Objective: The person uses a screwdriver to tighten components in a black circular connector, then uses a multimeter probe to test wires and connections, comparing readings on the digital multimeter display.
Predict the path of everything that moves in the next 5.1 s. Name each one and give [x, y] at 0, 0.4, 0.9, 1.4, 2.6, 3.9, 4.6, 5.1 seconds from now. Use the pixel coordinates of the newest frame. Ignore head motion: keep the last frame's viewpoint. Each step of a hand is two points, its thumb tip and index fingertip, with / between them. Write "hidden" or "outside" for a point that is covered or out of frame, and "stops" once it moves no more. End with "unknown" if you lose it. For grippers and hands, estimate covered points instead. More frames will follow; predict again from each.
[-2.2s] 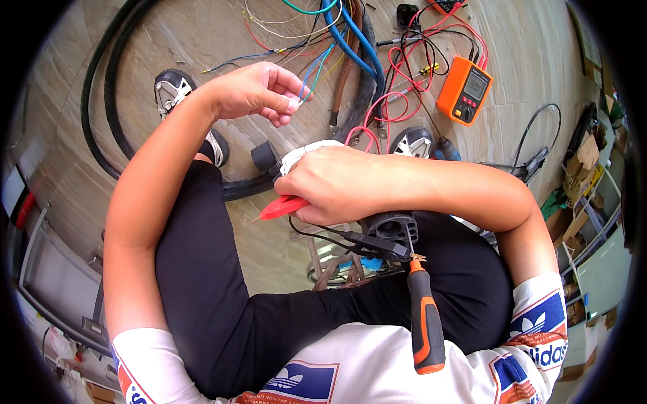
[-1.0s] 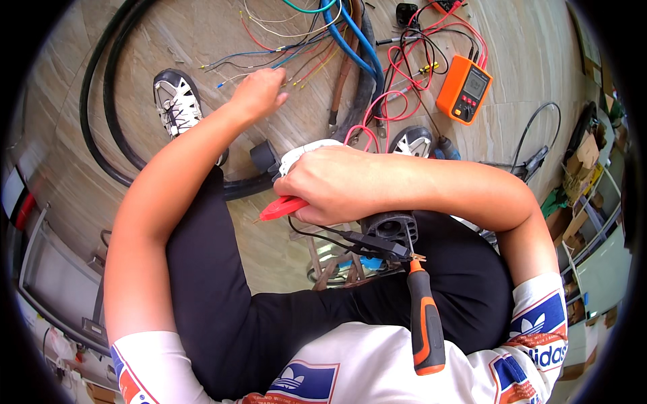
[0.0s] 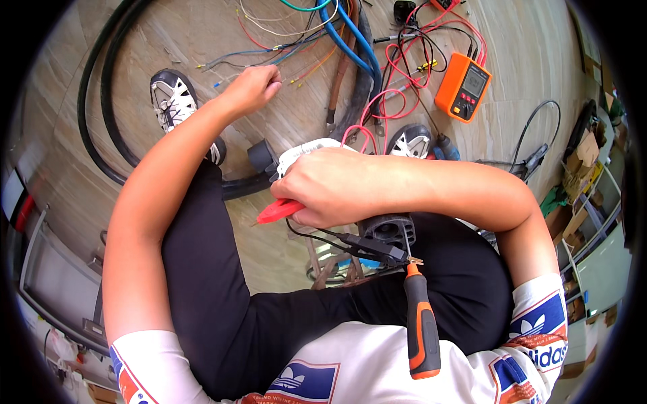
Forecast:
red alligator test clip: [279, 210] [279, 211] [280, 211] [285, 226] [285, 222] [288, 217] [267, 182] [271, 197]
white wire with blue ferrule: [228, 78] [228, 78] [228, 78] [228, 78] hidden [249, 76] [267, 88] [257, 92]
thin yellow wire: [315, 66] [315, 66] [315, 66] [322, 61] [326, 76] [319, 68] stops
left hand: [278, 85]/[274, 82] [283, 88]/[279, 83] [281, 80]/[275, 76] [307, 83]/[301, 75] [288, 110]/[291, 109] [217, 101]/[228, 96] [228, 148]/[245, 126] [236, 135]/[247, 139]
right hand: [302, 211]/[296, 200] [301, 212]/[298, 199] [303, 214]/[301, 200] [308, 225]/[303, 211] [309, 222]/[310, 209] [307, 218]/[306, 203] [277, 180]/[228, 149] [281, 196]/[228, 175]

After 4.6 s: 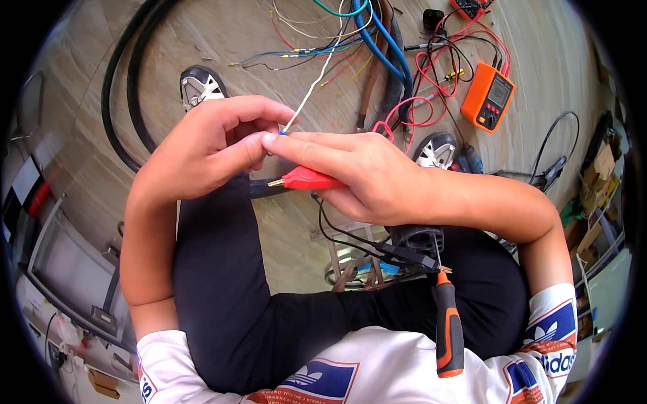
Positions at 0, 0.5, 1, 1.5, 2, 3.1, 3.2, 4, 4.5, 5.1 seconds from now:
red alligator test clip: [308, 180] [311, 195] [311, 202] [311, 198] [316, 202] [308, 205] [308, 204] [304, 197] [305, 201] [301, 203]
white wire with blue ferrule: [311, 89] [303, 92] [287, 81] [296, 91] [299, 90] [305, 94] [305, 92] [293, 85] stops
left hand: [271, 145]/[288, 125] [281, 132]/[289, 137] [287, 120]/[279, 124] [268, 79]/[266, 74] [307, 60]/[303, 45] [288, 60]/[285, 46] [289, 59]/[287, 46] [299, 59]/[298, 52] [303, 60]/[303, 50] [313, 65]/[309, 64]
right hand: [317, 179]/[273, 145] [320, 195]/[271, 171] [317, 201]/[268, 173] [317, 201]/[287, 182] [323, 204]/[296, 189] [314, 212]/[307, 192] [314, 211]/[305, 190] [311, 201]/[288, 177] [312, 204]/[290, 181] [311, 204]/[289, 183]

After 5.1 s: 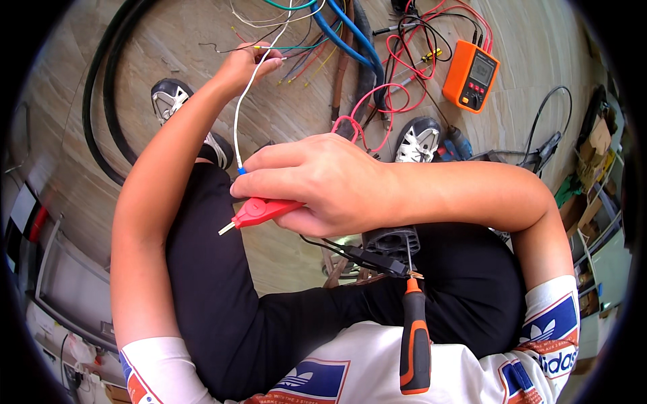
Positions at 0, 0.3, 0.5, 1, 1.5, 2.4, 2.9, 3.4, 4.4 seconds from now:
red alligator test clip: [263, 211] [264, 210] [265, 211] [270, 205] [270, 197] [276, 203] [275, 200] [276, 200] [275, 187]
white wire with blue ferrule: [245, 93] [245, 92] [254, 91] [263, 91] [267, 83] [279, 88] [278, 86] [283, 83] [276, 58]
thin blue wire with yellow ferrule: hidden hidden hidden [242, 63] [251, 79] [236, 60] [244, 76] [188, 96] [198, 82]
left hand: [280, 62]/[277, 60] [281, 71]/[279, 69] [268, 87]/[265, 81] [216, 84]/[212, 73] [247, 99]/[250, 97] [209, 74]/[205, 67] [239, 98]/[240, 97] [243, 115]/[249, 122] [241, 133]/[234, 131]
right hand: [275, 211]/[248, 193] [276, 212]/[249, 193] [281, 215]/[258, 196] [284, 210]/[264, 192] [281, 202]/[271, 182] [290, 207]/[281, 190] [290, 205]/[281, 189] [294, 202]/[280, 186] [285, 197]/[270, 177]

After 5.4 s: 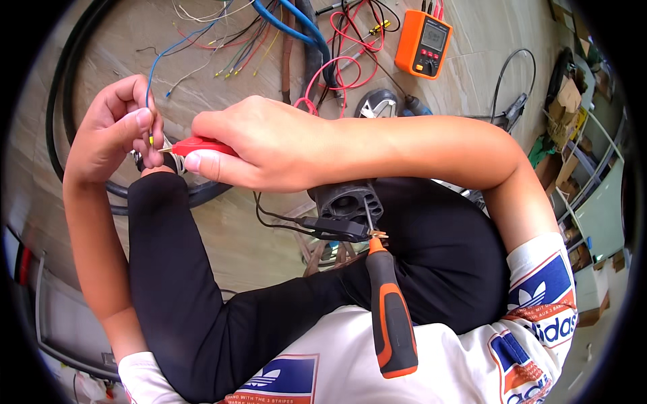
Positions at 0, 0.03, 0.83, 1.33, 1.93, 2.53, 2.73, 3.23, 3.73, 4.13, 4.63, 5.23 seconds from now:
red alligator test clip: [200, 146] [201, 145] [194, 131] [214, 162] [219, 179] [214, 178] [215, 176] [214, 176] [224, 183] stops
thin blue wire with yellow ferrule: [157, 61] [158, 57] [163, 45] hidden hidden hidden hidden hidden hidden hidden hidden hidden
white wire with yellow ferrule: hidden hidden hidden hidden [206, 15] [206, 15] [206, 15] [206, 15] [206, 15] [204, 17] [187, 23] [91, 21]
thin red wire: hidden hidden hidden hidden [188, 45] [153, 39] [150, 40] [142, 44] [175, 70] [157, 47] stops
left hand: [150, 110]/[146, 111] [150, 111]/[146, 111] [144, 94]/[145, 99] [166, 116]/[168, 109] [190, 34]/[185, 36] [183, 21]/[193, 17] [195, 23]/[202, 26] [184, 31]/[188, 35] [180, 71]/[176, 75] [182, 17]/[181, 2] [165, 41]/[160, 50] [87, 16]/[97, 4]
right hand: [195, 169]/[214, 148] [195, 168]/[215, 146] [187, 148]/[217, 142] [208, 182]/[224, 163] [213, 202]/[230, 180] [207, 199]/[227, 178] [208, 198]/[228, 176] [209, 199]/[230, 177] [221, 203]/[237, 179] stops

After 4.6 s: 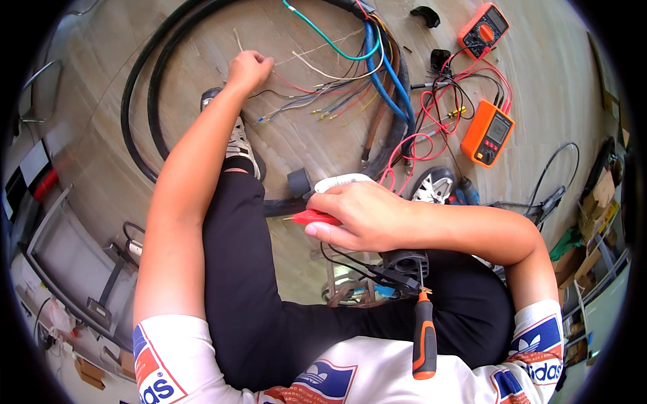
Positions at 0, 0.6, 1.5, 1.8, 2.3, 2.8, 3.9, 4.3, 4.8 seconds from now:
red alligator test clip: [314, 217] [314, 216] [314, 217] [314, 216] [339, 153] [335, 147] [335, 144] [326, 124] [321, 139]
orange and black screwdriver: [424, 334] [424, 334] [424, 334] [424, 334] [424, 334] [424, 334] [424, 334] [424, 334] [402, 335]
white wire with yellow ferrule: [298, 55] [268, 37] [345, 51] [339, 55] [284, 84] [282, 88] [271, 87] [350, 94] [381, 124]
left hand: [269, 60]/[261, 65] [235, 14]/[241, 5] [334, 69]/[333, 68] [325, 70]/[325, 79] [271, 126]/[260, 128] [276, 134]/[262, 135] [242, 71]/[242, 53] [329, 132]/[324, 126] [329, 143]/[326, 132]
right hand: [312, 234]/[318, 214] [310, 233]/[320, 213] [311, 234]/[319, 214] [312, 232]/[317, 212] [338, 165]/[337, 176] [330, 163]/[343, 166] [335, 152]/[325, 151] [335, 145]/[330, 99] [351, 131]/[354, 95]

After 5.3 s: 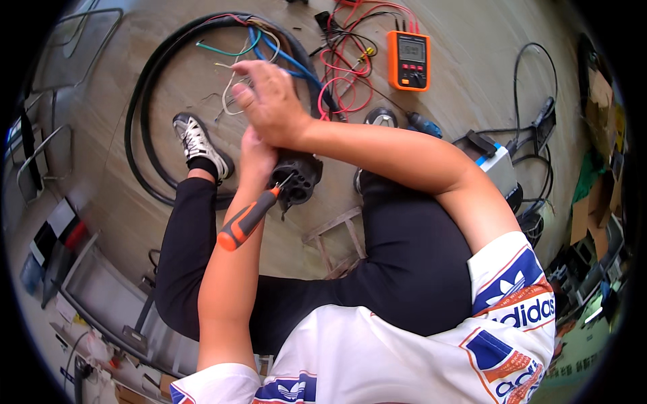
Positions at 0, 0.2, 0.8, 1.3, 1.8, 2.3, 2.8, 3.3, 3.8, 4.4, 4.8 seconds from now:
red alligator test clip: [261, 116] [279, 118] [282, 115] [279, 115] [277, 99] stops
black circular charging connector with white handle: [295, 176] [294, 172] [297, 171] [295, 171] [289, 152] [290, 156] [298, 160] [294, 159] stops
orange and black screwdriver: [249, 218] [246, 211] [249, 215] [247, 207] [240, 161] [239, 166] [251, 172] [246, 167] stops
white wire with yellow ferrule: [225, 95] [226, 93] [227, 89] [226, 88] [224, 80] [227, 78] [230, 84] [231, 78] stops
left hand: [273, 121]/[273, 114] [277, 112]/[282, 109] [278, 108]/[284, 107] [274, 108]/[280, 104] [266, 88]/[269, 90] [269, 87]/[271, 89] [277, 90]/[281, 93] [274, 89]/[277, 92] [271, 90]/[274, 93] stops
right hand: [233, 91]/[236, 69] [270, 67]/[274, 49] [409, 75]/[428, 70] [435, 81]/[458, 76] [371, 311]/[363, 283] [300, 297]/[304, 287] [309, 292]/[315, 286] [299, 290]/[304, 280] [298, 293]/[300, 282] stops

